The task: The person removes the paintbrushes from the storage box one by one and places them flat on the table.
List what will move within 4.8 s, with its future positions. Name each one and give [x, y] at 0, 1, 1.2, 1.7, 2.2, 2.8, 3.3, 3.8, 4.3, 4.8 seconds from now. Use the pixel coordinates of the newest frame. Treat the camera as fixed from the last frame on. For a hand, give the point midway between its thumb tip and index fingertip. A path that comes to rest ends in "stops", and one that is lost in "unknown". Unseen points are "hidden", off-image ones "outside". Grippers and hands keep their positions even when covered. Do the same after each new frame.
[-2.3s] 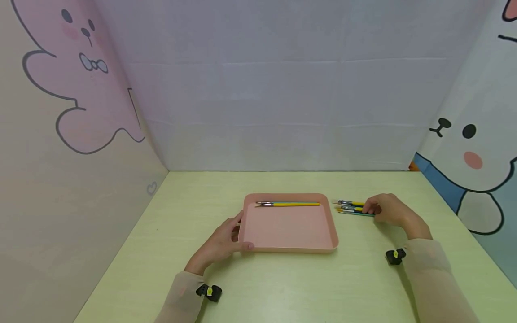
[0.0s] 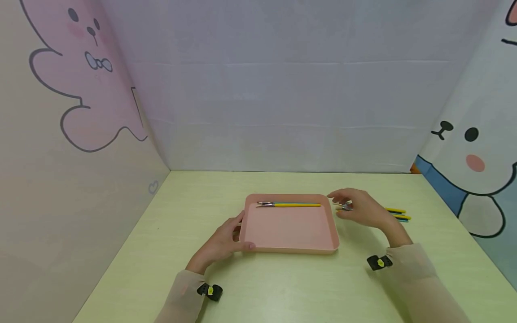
right hand: [331, 205] [306, 204] [299, 203] [289, 204] [286, 207] [285, 211] [285, 214] [288, 215] [287, 214] [300, 207]

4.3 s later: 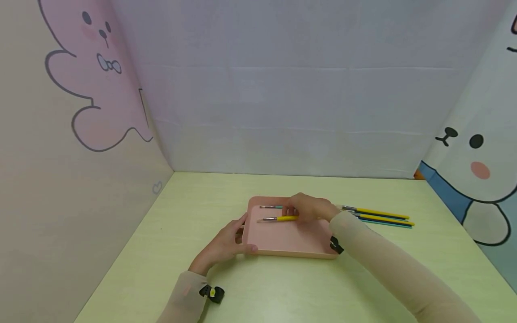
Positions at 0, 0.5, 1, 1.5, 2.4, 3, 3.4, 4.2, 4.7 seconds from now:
yellow-handled paintbrush: [292, 218] [302, 211] [322, 209] [347, 211] [362, 211] [371, 214] [376, 218] stops
right hand: [291, 217] [305, 210] [324, 209] [341, 213] [360, 212] [371, 214] [376, 219] [375, 224] [375, 224]

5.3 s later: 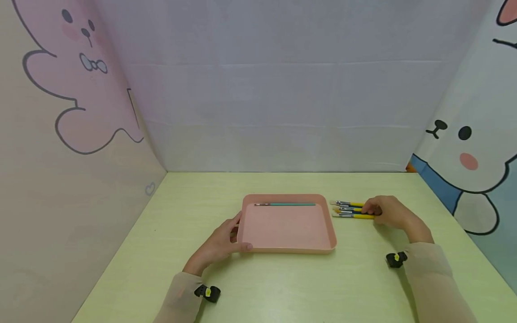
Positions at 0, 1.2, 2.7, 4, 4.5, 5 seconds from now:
right hand: [368, 217] [353, 205] [315, 206] [282, 206] [283, 213] [285, 215]

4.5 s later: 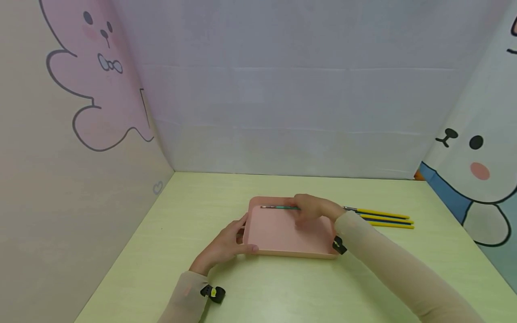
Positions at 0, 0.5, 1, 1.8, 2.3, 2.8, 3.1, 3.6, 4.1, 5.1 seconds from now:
thin teal paintbrush: [292, 208] [292, 212] [293, 216] [294, 221] [296, 215] [311, 212] [325, 211] [343, 214] [358, 218] [375, 223]
right hand: [289, 216] [291, 218] [292, 219] [296, 219] [297, 216] [317, 211] [327, 212] [344, 216] [358, 219] [377, 224]

